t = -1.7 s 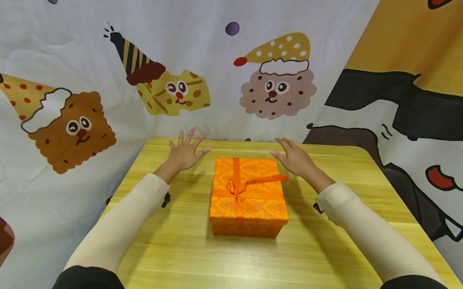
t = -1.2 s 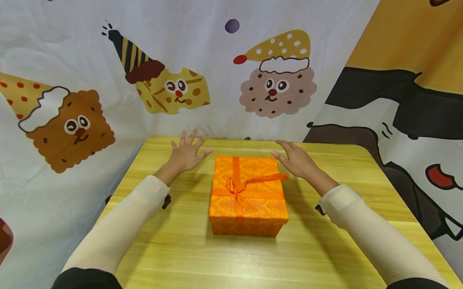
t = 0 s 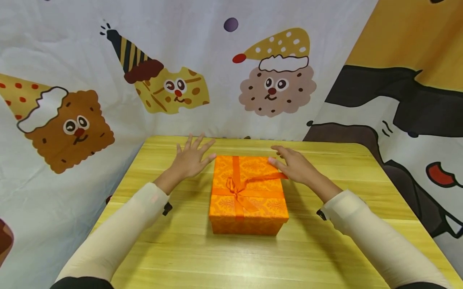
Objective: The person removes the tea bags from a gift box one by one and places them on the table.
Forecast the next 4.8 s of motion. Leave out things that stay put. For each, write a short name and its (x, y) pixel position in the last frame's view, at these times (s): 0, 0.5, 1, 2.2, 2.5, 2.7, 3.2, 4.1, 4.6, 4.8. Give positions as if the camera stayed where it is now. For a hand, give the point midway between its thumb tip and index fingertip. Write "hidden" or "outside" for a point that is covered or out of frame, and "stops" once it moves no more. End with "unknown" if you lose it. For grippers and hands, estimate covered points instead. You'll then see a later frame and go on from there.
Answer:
orange gift box lid with ribbon bow: (247, 188) (247, 188) (247, 188) (248, 183) (248, 183) (248, 184) (248, 183) (249, 181) (250, 176) (249, 173)
left hand: (216, 147) (219, 153) (220, 158) (225, 164) (227, 165) (226, 164) (225, 163) (227, 160) (224, 155) (226, 152)
right hand: (271, 153) (271, 156) (269, 160) (273, 164) (272, 164) (272, 164) (273, 164) (272, 161) (274, 156) (274, 153)

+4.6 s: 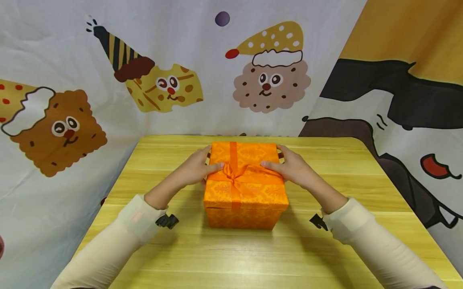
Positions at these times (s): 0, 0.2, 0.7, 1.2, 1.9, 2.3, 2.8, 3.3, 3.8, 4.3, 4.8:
orange gift box lid with ribbon bow: (245, 173) (245, 171) (237, 168) (226, 169) (209, 168) (200, 167) (191, 166) (180, 162) (171, 161) (166, 160) (165, 162)
left hand: (219, 153) (220, 150) (214, 147) (201, 148) (184, 149) (175, 148) (168, 148) (156, 144) (146, 145) (141, 146) (142, 147)
right hand: (270, 153) (269, 150) (262, 148) (253, 148) (237, 148) (230, 150) (224, 148) (213, 145) (202, 143) (198, 145) (197, 151)

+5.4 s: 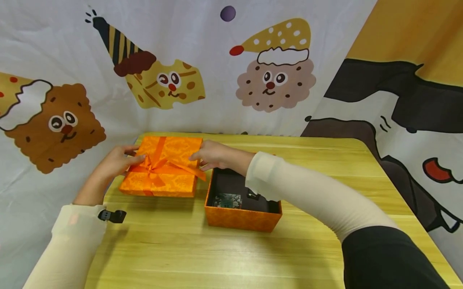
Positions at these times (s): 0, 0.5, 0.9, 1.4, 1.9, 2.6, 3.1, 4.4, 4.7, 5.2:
orange gift box lid with ribbon bow: (165, 165) (164, 167) (164, 169) (165, 175) (167, 179) (170, 183) (174, 184) stops
left hand: (143, 151) (144, 153) (143, 155) (145, 161) (147, 164) (149, 165) (150, 164) (161, 152) (169, 151) (178, 147)
right hand: (195, 151) (192, 155) (189, 156) (183, 159) (180, 165) (173, 171) (173, 169) (182, 157) (186, 155) (197, 151)

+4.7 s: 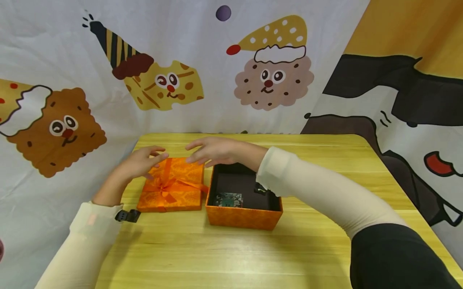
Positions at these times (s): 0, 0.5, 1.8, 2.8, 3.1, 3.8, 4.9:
left hand: (168, 152) (177, 148) (205, 144) (215, 150) (218, 154) (224, 164) (220, 166)
right hand: (185, 155) (196, 151) (243, 140) (275, 147) (279, 154) (275, 165) (274, 160)

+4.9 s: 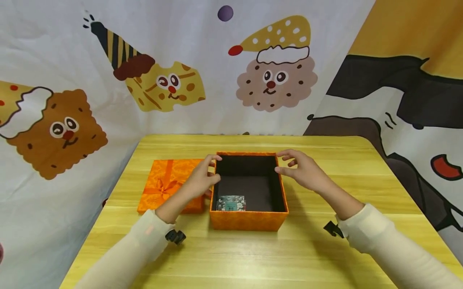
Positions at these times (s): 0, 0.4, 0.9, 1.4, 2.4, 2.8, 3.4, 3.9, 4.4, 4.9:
dark floral tea bag with teal label: (231, 203) (231, 203) (231, 203) (231, 203) (228, 202) (228, 200) (227, 198) (229, 198) (233, 196) (244, 189)
right hand: (277, 162) (252, 166) (230, 181) (230, 195) (231, 202) (229, 195) (227, 193) (226, 194) (228, 194) (237, 189)

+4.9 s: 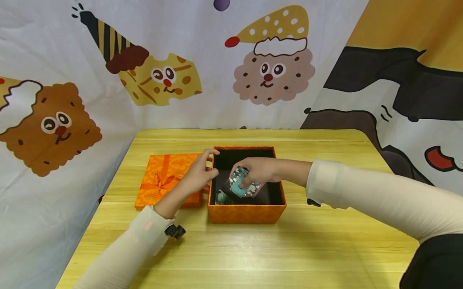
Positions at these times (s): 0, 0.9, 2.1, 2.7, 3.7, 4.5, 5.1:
dark floral tea bag with teal label: (242, 184) (259, 170) (299, 146) (305, 145) (299, 154) (294, 160) (294, 161)
right hand: (235, 184) (253, 163) (296, 138) (305, 139) (306, 145) (300, 155) (302, 155)

